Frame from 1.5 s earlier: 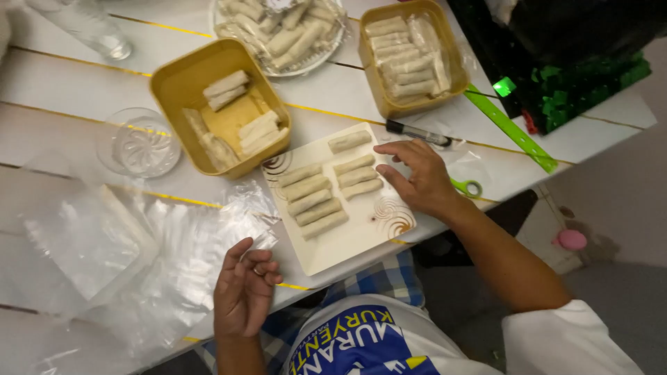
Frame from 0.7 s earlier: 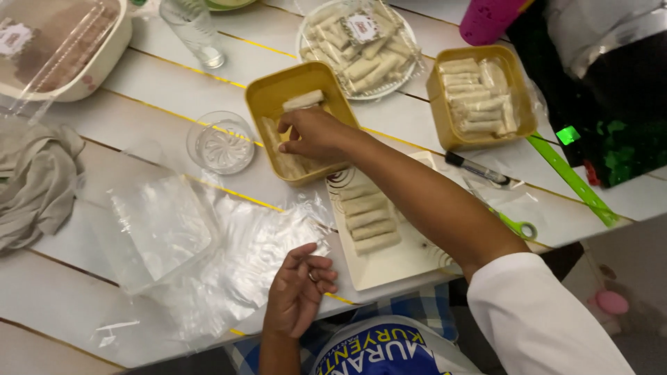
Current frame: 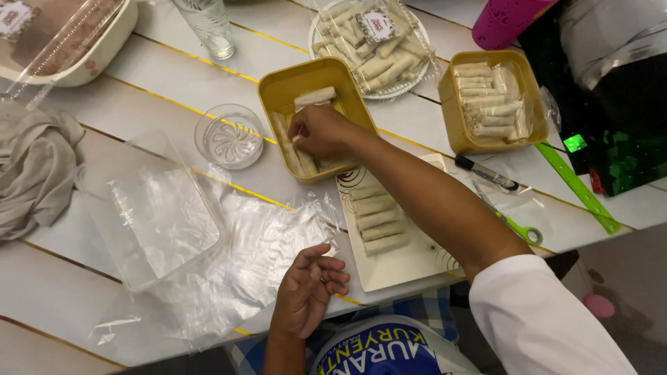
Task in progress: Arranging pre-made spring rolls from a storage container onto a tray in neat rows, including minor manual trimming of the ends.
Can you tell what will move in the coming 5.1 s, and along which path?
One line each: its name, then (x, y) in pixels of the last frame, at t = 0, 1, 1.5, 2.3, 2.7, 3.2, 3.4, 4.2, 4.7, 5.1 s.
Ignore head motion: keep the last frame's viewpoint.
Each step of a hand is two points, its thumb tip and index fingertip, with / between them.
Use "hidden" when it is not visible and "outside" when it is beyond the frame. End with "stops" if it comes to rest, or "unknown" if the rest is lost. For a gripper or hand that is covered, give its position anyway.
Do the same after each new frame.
long pale spring roll: (303, 156) (372, 158) (384, 229) (384, 265) (421, 257) (431, 229) stops
left hand: (318, 272)/(327, 249) (317, 267)/(326, 248) (380, 254)/(370, 231) (403, 273)/(393, 269) (404, 284)/(390, 254) (387, 287)/(372, 260) (381, 286)/(369, 260) (374, 287)/(363, 263) (369, 288)/(361, 266) (329, 263)/(316, 247)
right hand: (298, 143)/(292, 140) (379, 139)/(365, 127) (385, 220)/(378, 202) (405, 281)/(405, 263) (442, 272)/(440, 255) (452, 232)/(452, 222) (450, 233)/(454, 221) (445, 235)/(460, 212) (449, 235)/(466, 210) (458, 219)/(468, 197)

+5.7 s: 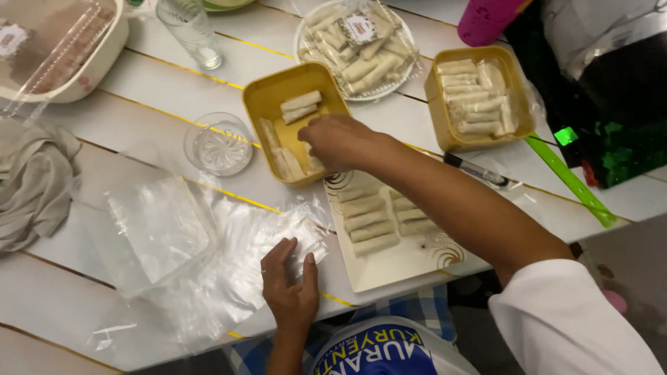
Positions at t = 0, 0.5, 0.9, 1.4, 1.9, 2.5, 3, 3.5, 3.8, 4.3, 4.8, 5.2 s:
pale spring roll: (326, 142) (323, 144) (322, 144) (309, 133) (410, 203) (429, 242) stops
left hand: (307, 257)/(292, 242) (304, 255)/(297, 244) (306, 256)/(299, 245) (304, 254)/(299, 245) (304, 254)/(300, 246) (309, 259)/(301, 249) stops
right hand: (313, 153)/(312, 147) (320, 144)/(326, 148) (325, 141)/(327, 146) (300, 135)/(301, 136) (413, 207)/(399, 195) (425, 250)/(427, 241) (448, 256)/(464, 228) (446, 250)/(462, 232) (441, 249)/(450, 234) (442, 247)/(449, 235) (453, 244)/(464, 223) (393, 173)/(388, 159)

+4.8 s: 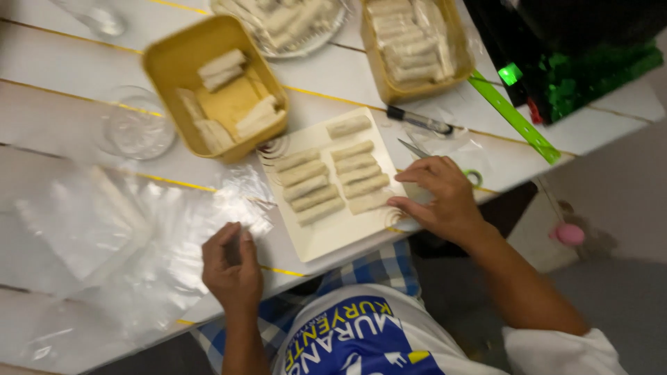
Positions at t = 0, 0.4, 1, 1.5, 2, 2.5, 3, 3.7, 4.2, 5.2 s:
pale spring roll: (256, 115) (256, 115) hidden hidden hidden (249, 115) (216, 89) (372, 187) (373, 212) (377, 212)
right hand: (389, 200)/(398, 178) (300, 131)/(291, 116) (252, 113)/(254, 121) (248, 113)/(244, 115) (248, 125)/(237, 111) (242, 110)/(239, 115) (205, 97)/(200, 94) (353, 202)/(349, 182) (367, 226)/(369, 203) (389, 210)/(388, 208)

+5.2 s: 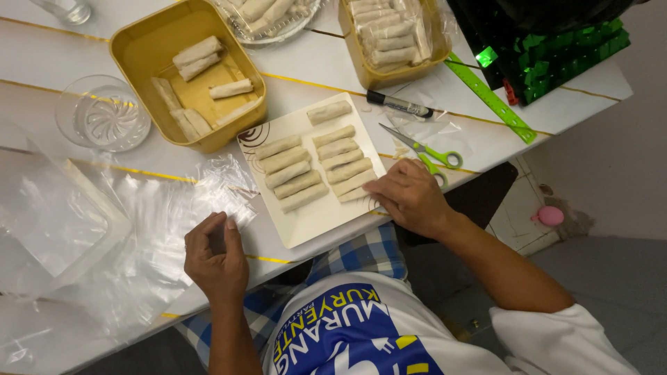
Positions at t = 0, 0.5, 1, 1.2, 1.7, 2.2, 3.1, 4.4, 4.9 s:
short pale spring roll: (230, 90) (230, 90) (230, 90) (230, 90) (230, 90) (230, 90) (230, 90) (227, 89) (196, 86)
left hand: (228, 221)/(225, 218) (229, 221)/(222, 215) (228, 222)/(220, 217) (228, 222)/(222, 216) (228, 222)/(222, 216) (228, 223)/(222, 217) (227, 223)/(221, 216) (216, 223)/(212, 216) (214, 225)/(211, 217)
right hand: (370, 190)/(369, 189) (371, 204)/(385, 173) (363, 203)/(378, 163) (365, 202)/(379, 161) (362, 202)/(379, 160) (356, 200)/(375, 163) (365, 202)/(384, 156) (223, 89)/(225, 90) (197, 94)/(185, 81)

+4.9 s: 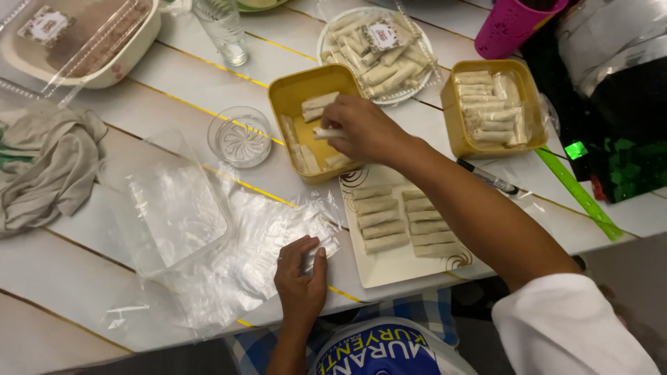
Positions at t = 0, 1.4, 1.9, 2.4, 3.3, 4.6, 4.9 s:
short pale spring roll: (331, 133) (413, 269) (468, 270) (487, 250) (502, 250) (472, 246) (470, 258)
left hand: (319, 251)/(317, 243) (397, 266)/(392, 259) (450, 272)/(443, 254) (491, 257)/(486, 249) (509, 257)/(505, 248) (470, 252)/(465, 246) (459, 252)/(454, 246)
right hand: (332, 140)/(327, 129) (422, 276)/(422, 276) (467, 273)/(478, 260) (495, 269)/(511, 252) (509, 248)/(514, 235) (489, 261)/(484, 237) (471, 278)/(485, 243)

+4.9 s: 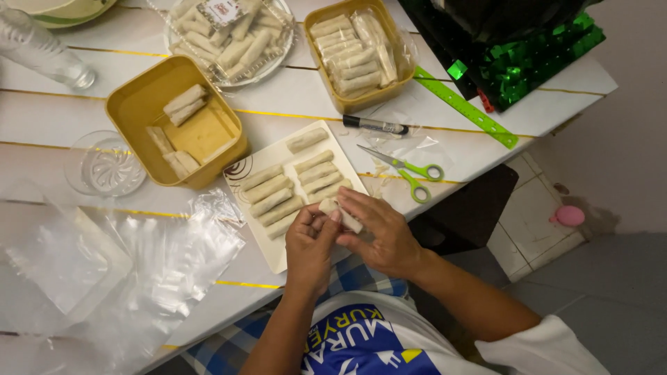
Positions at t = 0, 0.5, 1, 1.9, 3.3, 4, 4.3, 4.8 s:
short pale spring roll: (341, 216) (345, 235) (339, 253) (344, 211) (332, 203) stops
left hand: (336, 212)/(335, 206) (330, 245)/(310, 213) (329, 264)/(325, 252) (282, 256)/(275, 236) (278, 261)/(269, 242) (272, 259)/(265, 242) stops
right hand: (336, 236)/(338, 198) (351, 245)/(342, 229) (347, 269)/(338, 245) (365, 215)/(360, 205) (348, 210)/(342, 181) (350, 203)/(346, 183) (347, 205)/(345, 183) (358, 213)/(358, 188)

